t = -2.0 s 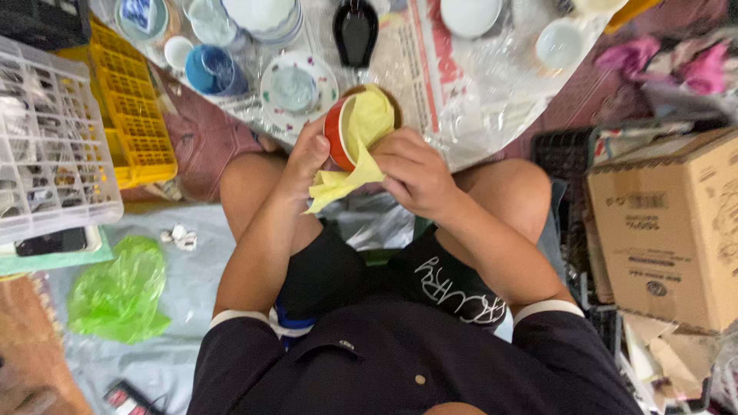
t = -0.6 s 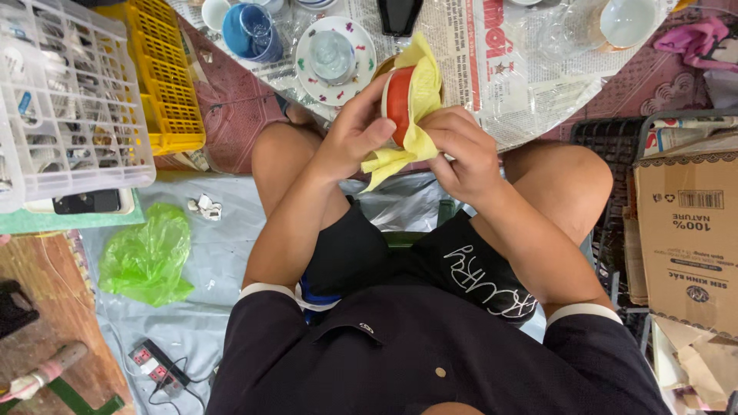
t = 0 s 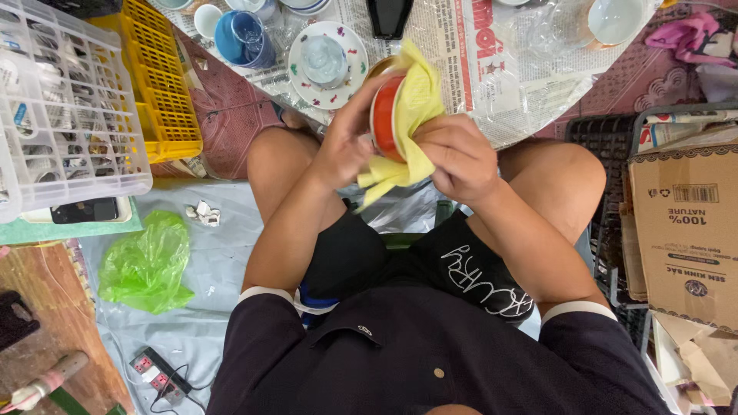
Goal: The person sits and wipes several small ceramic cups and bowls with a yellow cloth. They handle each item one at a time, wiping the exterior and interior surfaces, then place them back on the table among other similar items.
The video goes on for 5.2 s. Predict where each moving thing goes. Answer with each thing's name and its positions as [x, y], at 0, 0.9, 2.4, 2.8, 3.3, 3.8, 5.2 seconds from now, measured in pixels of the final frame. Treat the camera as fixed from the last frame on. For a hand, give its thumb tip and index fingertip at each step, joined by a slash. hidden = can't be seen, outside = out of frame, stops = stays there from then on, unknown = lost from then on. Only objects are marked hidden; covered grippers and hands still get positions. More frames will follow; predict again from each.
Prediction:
small red ceramic bowl: [391, 118] [386, 109] [377, 130] [340, 114] [370, 126] hidden hidden
yellow cloth: [415, 124] [406, 117] [397, 129] [371, 117] [405, 88] [386, 129] [390, 120]
left hand: [368, 146]/[397, 72] [400, 157]/[382, 64] [382, 174]/[380, 77] [295, 110]/[354, 71] [358, 148]/[372, 68] [388, 159]/[391, 112] [343, 111]/[397, 90]
right hand: [417, 149]/[414, 146] [420, 149]/[410, 137] [404, 180]/[398, 165] [419, 205]/[393, 151] [397, 168]/[417, 145] [405, 206]/[399, 172] [436, 120]/[418, 107]

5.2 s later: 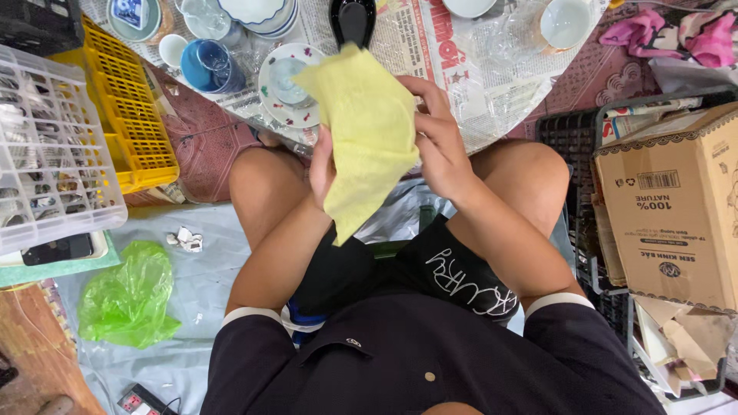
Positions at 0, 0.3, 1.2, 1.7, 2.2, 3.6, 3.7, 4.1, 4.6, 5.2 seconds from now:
yellow cloth: [363, 133] [369, 112] [367, 116] [393, 148] [422, 117] [408, 137] [407, 132] [421, 118] [397, 99] [353, 132]
left hand: [316, 126]/[368, 103] [350, 140]/[372, 114] [403, 186]/[399, 176] [397, 158]/[366, 139] [404, 136]/[384, 119] [391, 148]/[401, 137] [386, 145]/[402, 136] [390, 136]/[412, 122] [383, 129]/[380, 106] [369, 140]/[372, 123]
right hand: [407, 130]/[388, 119] [397, 134]/[385, 107] [403, 133]/[407, 120] [391, 150]/[439, 125] [428, 108]/[442, 99] [397, 140]/[398, 127] [396, 143]/[398, 131] [402, 125]/[407, 103] [414, 122]/[420, 96] [392, 147]/[384, 131]

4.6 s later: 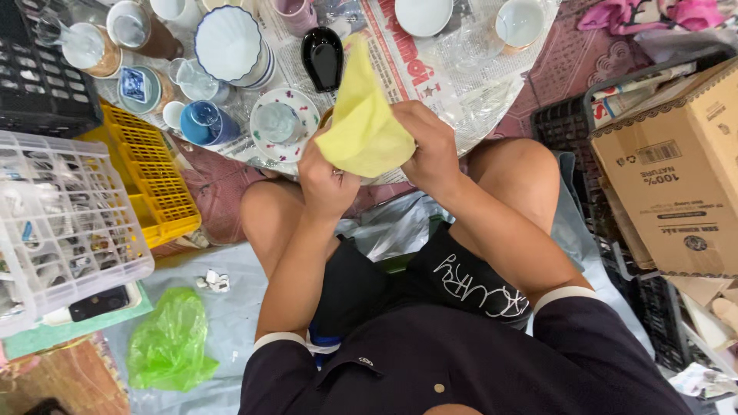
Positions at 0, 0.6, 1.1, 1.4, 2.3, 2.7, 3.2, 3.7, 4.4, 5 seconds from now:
yellow cloth: [363, 121] [330, 159] [358, 141] [367, 131] [321, 165] [352, 152] [360, 131] [364, 137] [377, 116] [345, 138]
left hand: [358, 151]/[350, 131] [352, 162]/[351, 146] [377, 165]/[364, 149] [367, 165]/[362, 160] [357, 168]/[351, 147] [372, 181]/[360, 149] [363, 171]/[353, 150] [385, 203]/[349, 135] [318, 147]/[313, 101] [337, 165]/[338, 140]
right hand: [385, 139]/[382, 115] [364, 168]/[351, 155] [380, 126]/[385, 109] [390, 115]/[414, 124] [358, 195]/[352, 194] [371, 153]/[382, 138] [380, 139]/[371, 126] [379, 148]/[381, 140] [379, 130]/[383, 97] [382, 124]/[376, 97]

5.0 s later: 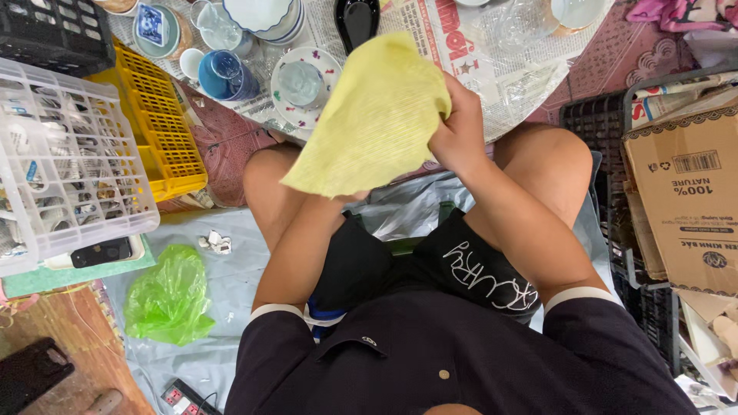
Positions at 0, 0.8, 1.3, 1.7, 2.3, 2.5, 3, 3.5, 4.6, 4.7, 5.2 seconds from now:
yellow cloth: [375, 115] [351, 128] [351, 143] [347, 150] [361, 177] [373, 159] [375, 132] [398, 127] [356, 153] [358, 149] [366, 150]
left hand: [361, 142]/[365, 116] [352, 140]/[364, 113] [374, 151]/[368, 119] [370, 151]/[373, 124] [391, 189]/[393, 156] [414, 186]/[406, 148] [394, 144]/[379, 105] [383, 137]/[376, 99] [310, 106]/[354, 102] [314, 104]/[354, 99] [354, 116]/[374, 112]
right hand: [417, 104]/[415, 75] [395, 147]/[417, 101] [390, 171]/[386, 162] [389, 207]/[380, 178] [373, 180]/[369, 139] [402, 165]/[379, 114] [426, 153]/[406, 103] [448, 96]/[411, 96] [370, 160]/[368, 115] [371, 159]/[372, 112] [376, 151]/[406, 90]

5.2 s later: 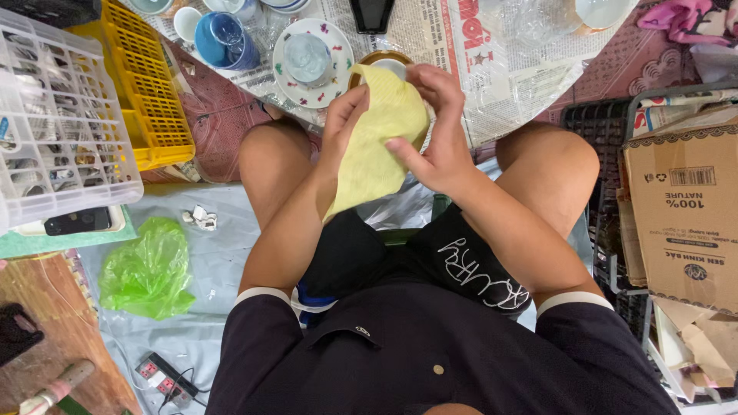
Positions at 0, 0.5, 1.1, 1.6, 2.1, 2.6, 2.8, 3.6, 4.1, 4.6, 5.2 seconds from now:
small red ceramic bowl: hidden [380, 129] hidden hidden hidden [407, 114] [412, 129] hidden hidden hidden hidden
yellow cloth: [377, 136] [395, 137] [392, 108] [396, 129] [413, 104] [404, 124] [418, 134] [383, 117] [381, 100] [403, 102] [408, 104]
left hand: [366, 99]/[387, 96] [384, 101]/[401, 111] [392, 116]/[401, 100] [392, 131]/[400, 126] [354, 90]/[359, 74] [404, 128]/[400, 69] [404, 137]/[411, 75] [360, 93]/[359, 77] [339, 83]/[333, 70] [394, 111]/[391, 77] [378, 115]/[381, 61]
right hand: [389, 138]/[428, 75] [417, 104]/[421, 97] [384, 163]/[404, 95] [381, 163]/[393, 98] [422, 120]/[438, 60] [440, 97]/[426, 78] [433, 106]/[422, 89] [374, 159]/[399, 85] [407, 119]/[411, 104] [416, 118]/[398, 90] [433, 118]/[418, 71]

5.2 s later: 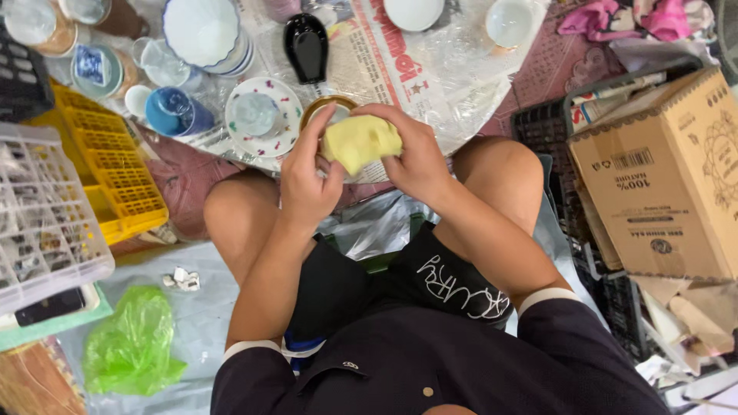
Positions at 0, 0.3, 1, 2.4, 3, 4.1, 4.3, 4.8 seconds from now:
yellow cloth: [361, 142] [346, 156] [376, 121] [327, 133] [368, 167] [351, 169] [348, 175] [369, 204]
left hand: [336, 154]/[331, 106] [336, 152]/[337, 128] [355, 149]/[353, 118] [303, 142]/[307, 118] [367, 175]/[368, 146] [351, 144]/[352, 133] [379, 175]/[370, 154] [378, 191]/[371, 181]
right hand: [386, 151]/[363, 113] [361, 166]/[359, 123] [387, 140]/[391, 89] [390, 163]/[381, 111] [391, 156]/[375, 113] [376, 183]/[371, 132] [377, 184]/[372, 122] [385, 164]/[372, 141]

